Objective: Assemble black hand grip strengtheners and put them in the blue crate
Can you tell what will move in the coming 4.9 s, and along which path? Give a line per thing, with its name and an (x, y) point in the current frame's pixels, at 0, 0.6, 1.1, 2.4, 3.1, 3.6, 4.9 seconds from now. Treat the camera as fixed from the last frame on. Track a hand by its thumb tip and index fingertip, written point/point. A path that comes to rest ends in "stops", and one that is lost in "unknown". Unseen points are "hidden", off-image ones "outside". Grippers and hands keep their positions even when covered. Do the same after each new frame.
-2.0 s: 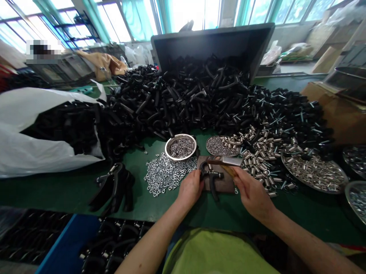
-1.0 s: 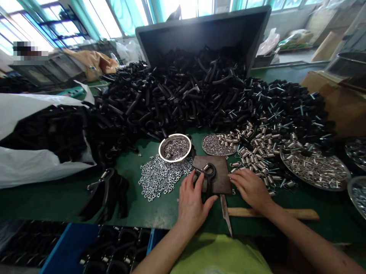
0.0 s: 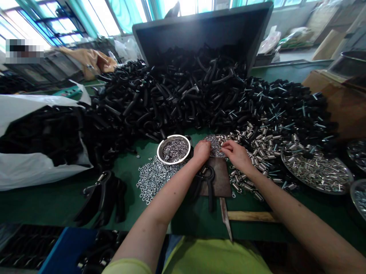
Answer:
wooden-handled hammer: (254, 217) (254, 217) (254, 217) (254, 217) (260, 208) (240, 167) (235, 190)
left hand: (212, 149)/(211, 148) (208, 149)/(209, 147) (197, 172)/(196, 172) (205, 179)/(204, 177) (205, 179)/(205, 179) (206, 179)/(204, 179) (198, 190)/(199, 190)
right hand: (222, 149)/(221, 147) (209, 165)/(208, 166) (206, 166)/(206, 166) (207, 168)/(204, 165) (246, 206)/(237, 197) (230, 170)/(222, 158) (226, 190)/(218, 175)

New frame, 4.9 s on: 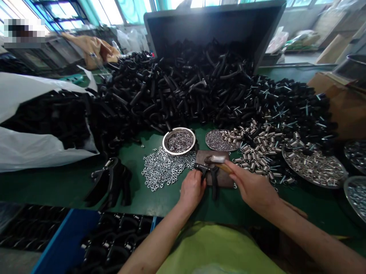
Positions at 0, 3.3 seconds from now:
wooden-handled hammer: (240, 178) (245, 201)
bunch of black hand grip strengtheners: (110, 183) (208, 161)
left hand: (203, 180)/(203, 179) (220, 188)/(218, 173)
right hand: (232, 178)/(224, 165) (211, 180)/(219, 146)

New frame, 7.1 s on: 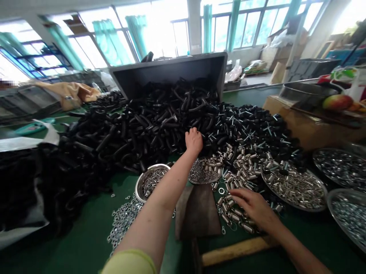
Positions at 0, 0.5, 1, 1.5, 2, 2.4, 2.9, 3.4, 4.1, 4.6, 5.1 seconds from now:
black grip handle with screw: hidden (191, 144) (130, 256) (150, 250) (151, 248) (152, 242) (162, 250) (174, 249) (191, 250) (180, 239) (189, 237)
steel coil spring: hidden hidden (213, 208) (199, 230) (197, 235) (195, 240) (191, 238) (190, 234) (194, 229) (184, 217) (191, 223)
left hand: (199, 138)/(200, 136) (186, 138)/(184, 138) (139, 248)/(140, 244) (141, 254)/(150, 239) (141, 257)/(146, 247) (167, 247)/(166, 239) (182, 247)/(178, 239) (185, 242)/(185, 241) (207, 264)/(202, 248) (181, 225)/(191, 233) (193, 231)/(198, 236)
right hand: (233, 197)/(227, 193) (219, 186)/(215, 187) (211, 209)/(211, 204) (197, 233)/(198, 227) unknown

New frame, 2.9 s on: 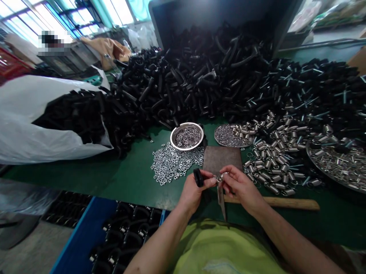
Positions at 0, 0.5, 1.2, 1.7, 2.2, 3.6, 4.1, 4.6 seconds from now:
black grip handle with screw: (198, 178) (207, 181) (223, 184) (214, 175) (222, 175) (211, 179) (204, 173) (201, 164)
steel coil spring: (224, 177) (224, 173) (227, 171) (218, 161) (225, 167) (203, 158) (197, 155) (201, 150)
left hand: (216, 180)/(211, 176) (218, 178)/(216, 179) (239, 194)/(233, 186) (217, 165)/(222, 175) (228, 171)/(228, 178) (208, 163)/(211, 166) (203, 160)/(204, 165) unknown
right hand: (222, 176)/(221, 175) (222, 173)/(222, 170) (227, 167)/(223, 165) (238, 156)/(237, 158) (228, 172)/(222, 170) (216, 170)/(211, 167) (215, 166)/(211, 162) (212, 159)/(210, 161)

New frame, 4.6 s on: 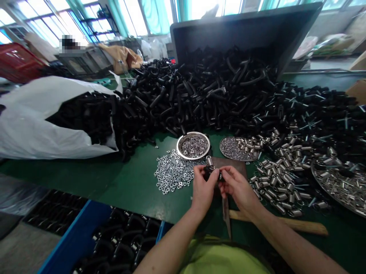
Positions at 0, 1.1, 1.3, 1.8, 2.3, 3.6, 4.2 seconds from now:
black grip handle with screw: (210, 177) (217, 180) (218, 180) (218, 181) (221, 181) (213, 180) (216, 182)
steel coil spring: (210, 161) (222, 172) (223, 173) (226, 176) (228, 179) (216, 162) (221, 163)
right hand: (221, 172)/(219, 173) (203, 151)/(201, 152) (220, 165)/(217, 168) (223, 175)/(217, 171) (234, 165)/(233, 167) (236, 159)/(234, 157) (225, 172)/(226, 170)

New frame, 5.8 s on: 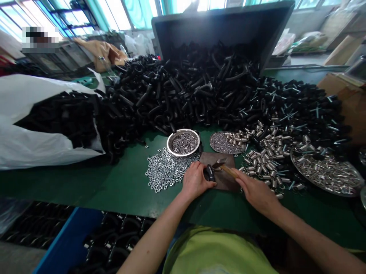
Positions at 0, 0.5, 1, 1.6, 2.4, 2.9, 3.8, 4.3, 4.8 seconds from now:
wooden-handled hammer: (246, 181) (263, 208) stops
black grip handle with screw: (210, 174) (209, 169) (219, 174) (218, 172) (224, 200) (227, 198) (221, 190) (220, 192) (215, 185)
steel coil spring: (218, 166) (215, 161) (217, 156) (220, 150) (217, 171) (223, 163) (212, 164) (214, 168) (211, 165)
black hooked grip handle: hidden hidden hidden (163, 149) (203, 173) (201, 173) (199, 173) (201, 176) (201, 178)
left hand: (216, 183)/(209, 168) (218, 178)/(207, 166) (166, 129)/(165, 128) (171, 144)/(170, 141) (228, 188)/(215, 174) (229, 189)/(216, 174) (218, 185)/(201, 156) (219, 189)/(204, 160) (203, 161)/(201, 153)
right hand: (239, 181)/(231, 170) (235, 200)/(231, 181) (223, 160)/(220, 162) (221, 155)/(217, 155) (218, 177)/(215, 183) (224, 171)/(219, 177) (208, 167)/(211, 172) (209, 174)/(209, 175) (206, 155)/(210, 158)

